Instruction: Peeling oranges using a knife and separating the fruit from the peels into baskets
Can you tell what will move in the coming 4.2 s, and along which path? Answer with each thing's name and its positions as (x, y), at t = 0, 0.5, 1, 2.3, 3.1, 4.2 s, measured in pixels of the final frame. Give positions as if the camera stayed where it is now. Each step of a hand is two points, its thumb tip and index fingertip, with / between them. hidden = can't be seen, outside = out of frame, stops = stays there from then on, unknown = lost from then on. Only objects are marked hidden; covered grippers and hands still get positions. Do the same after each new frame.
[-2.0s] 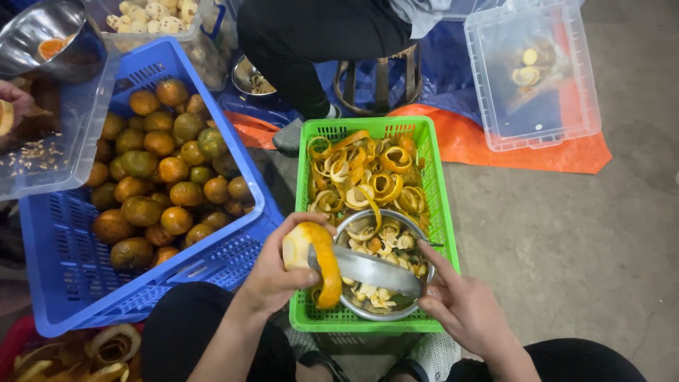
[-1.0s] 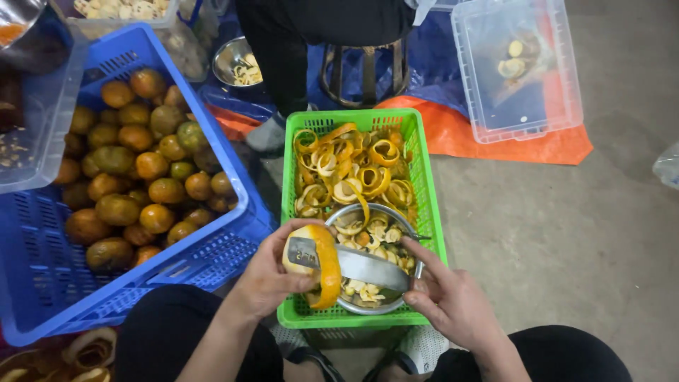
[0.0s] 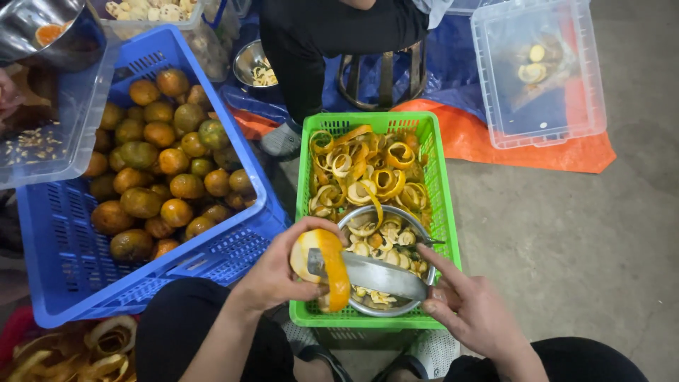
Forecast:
orange being peeled: (315, 255) (318, 263) (321, 245) (313, 237) (325, 250) (328, 251)
broad-bladed knife: (378, 276) (370, 274) (365, 266) (379, 265) (373, 264) (374, 263)
long strip of orange peel: (337, 278) (342, 281) (334, 266) (329, 266) (336, 269) (357, 268)
left hand: (330, 289)/(341, 235) (330, 296)/(341, 238) (325, 278)/(332, 221) (337, 273)/(330, 220) (333, 280)/(332, 215) (341, 278)/(347, 225)
right hand: (422, 302)/(422, 246) (416, 302)/(412, 249) (411, 294)/(425, 235) (422, 295)/(433, 236) (418, 294)/(424, 238) (417, 292)/(416, 241)

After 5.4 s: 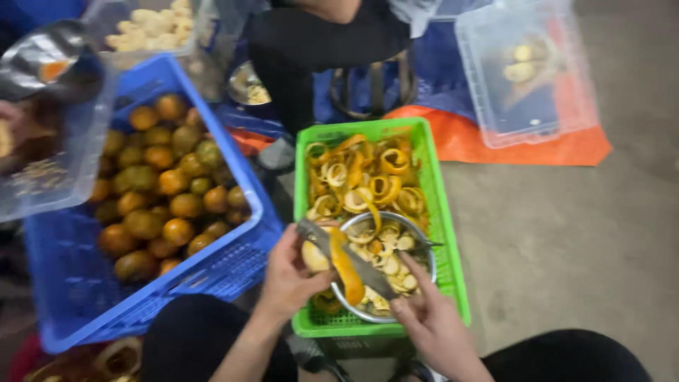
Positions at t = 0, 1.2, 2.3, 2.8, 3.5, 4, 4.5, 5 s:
orange being peeled: (321, 249) (317, 248) (307, 291) (299, 283) (291, 268) (304, 282) (306, 284) (301, 280)
broad-bladed knife: (356, 265) (347, 255) (314, 245) (309, 241) (315, 246) (316, 250) (318, 256) (325, 288)
long strip of orange peel: (347, 272) (340, 265) (334, 294) (327, 286) (321, 276) (330, 286) (328, 285) (324, 295)
left hand: (341, 269)/(327, 226) (331, 267)/(320, 231) (317, 307)/(302, 275) (305, 297)/(293, 269) (310, 281)/(286, 255) (314, 287)/(302, 271) (315, 286)/(305, 276) (306, 274)/(301, 276)
right hand: (397, 301)/(403, 253) (379, 288)/(391, 244) (342, 268)/(329, 309) (342, 271)/(330, 296) (349, 286)/(339, 265) (339, 293)/(336, 275) (342, 291)/(333, 314) (341, 306)/(331, 309)

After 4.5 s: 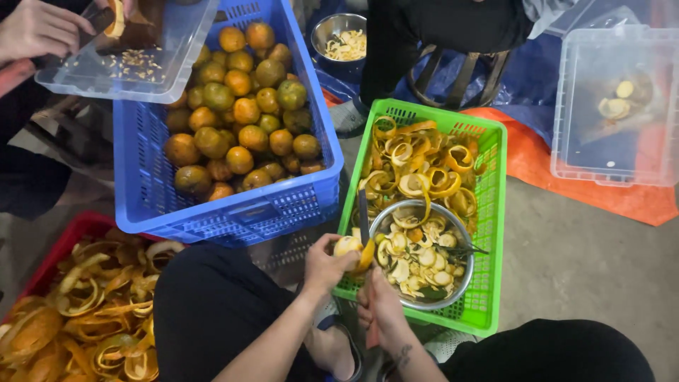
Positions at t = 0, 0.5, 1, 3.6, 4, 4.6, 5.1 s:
orange being peeled: (348, 250) (343, 245) (332, 223) (363, 98) (386, 169) (380, 182) (384, 184)
broad-bladed knife: (364, 228) (361, 260) (380, 282) (437, 159) (449, 187) (385, 212) (384, 215)
left hand: (357, 255)/(347, 243) (350, 241)/(344, 241) (333, 213)/(328, 208) (342, 92)/(360, 80) (378, 182)/(379, 151) (384, 215)/(368, 178) (387, 216)/(374, 170)
right hand: (380, 267)/(364, 286) (373, 281)/(361, 281) (376, 304)/(386, 287) (451, 208)/(451, 186) (477, 249)/(477, 207) (428, 262)/(439, 217) (425, 263)/(441, 217)

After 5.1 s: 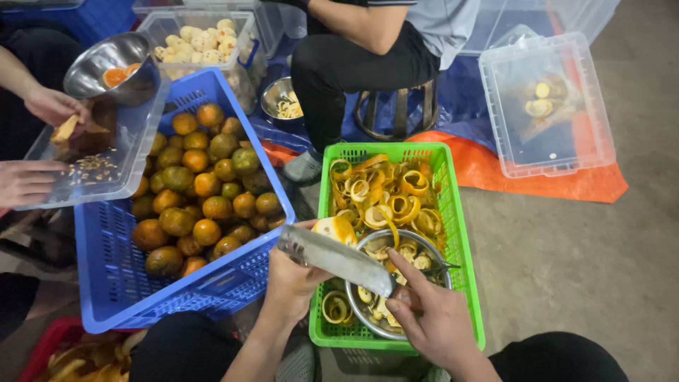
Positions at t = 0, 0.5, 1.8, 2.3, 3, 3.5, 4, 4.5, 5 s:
orange being peeled: (333, 237) (332, 236) (318, 252) (311, 255) (294, 275) (281, 291) (302, 285) (293, 274) (301, 270)
broad-bladed knife: (344, 262) (345, 257) (317, 240) (322, 244) (300, 265) (273, 276) (302, 259) (335, 285) (365, 301)
left hand: (338, 267)/(325, 224) (342, 267)/(324, 223) (331, 276)/(321, 236) (323, 291)/(309, 240) (296, 299)/(288, 252) (290, 318)/(277, 272) (317, 304)/(296, 264) (307, 294)/(286, 256) (302, 284)/(291, 251)
right hand: (390, 300)/(395, 253) (389, 302)/(397, 257) (353, 297)/(357, 253) (355, 312)/(363, 264) (331, 324)/(337, 270) (314, 340)/(319, 277) (333, 316)/(336, 270) (346, 310)/(345, 283) (363, 309)/(359, 288)

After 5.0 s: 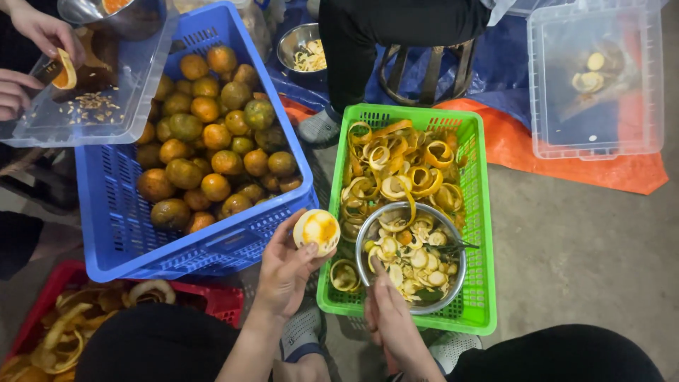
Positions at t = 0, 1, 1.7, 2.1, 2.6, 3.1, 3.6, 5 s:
orange being peeled: (316, 232) (316, 231) (336, 245) (367, 243) (365, 238) (348, 224) stops
broad-bladed knife: (379, 270) (329, 248) (340, 241) (378, 242) (416, 233) (375, 239) (359, 251) (369, 248)
left hand: (318, 247)/(307, 212) (326, 248)/(303, 213) (344, 264)/(326, 228) (374, 257)/(359, 223) (369, 244)/(363, 219) (358, 244)/(338, 207) stops
right hand: (378, 277)/(373, 256) (358, 296)/(358, 254) (362, 295)/(371, 253) (397, 292)/(409, 253) (424, 272)/(432, 249) (400, 286)/(403, 244) (386, 295)/(399, 248) (392, 296)/(404, 252)

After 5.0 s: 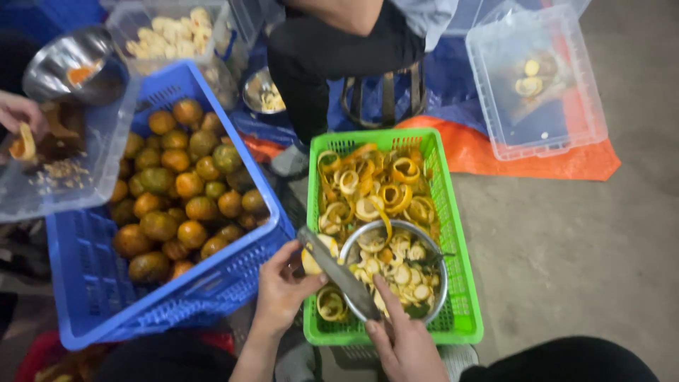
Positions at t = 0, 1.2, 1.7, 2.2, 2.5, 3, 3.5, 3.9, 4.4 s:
orange being peeled: (319, 255) (370, 299) (387, 318) (384, 319) (381, 300) (338, 238) (327, 232) (318, 231) (313, 237)
broad-bladed knife: (342, 276) (393, 265) (394, 277) (387, 279) (389, 281) (387, 275) (382, 257) (354, 269) (352, 270)
left hand: (329, 278)/(312, 243) (359, 319)/(370, 284) (380, 340)/(395, 308) (376, 338)/(392, 303) (379, 321)/(385, 284) (336, 258)/(320, 224) (323, 254)/(308, 225) (309, 249)/(299, 222) (300, 251)/(298, 226)
right hand: (369, 321)/(377, 275) (400, 314)/(422, 268) (406, 330)/(434, 277) (398, 337)/(426, 277) (393, 338)/(426, 277) (396, 338)/(426, 292) (406, 318)/(420, 324) (388, 331)/(398, 323) (391, 327)/(400, 319)

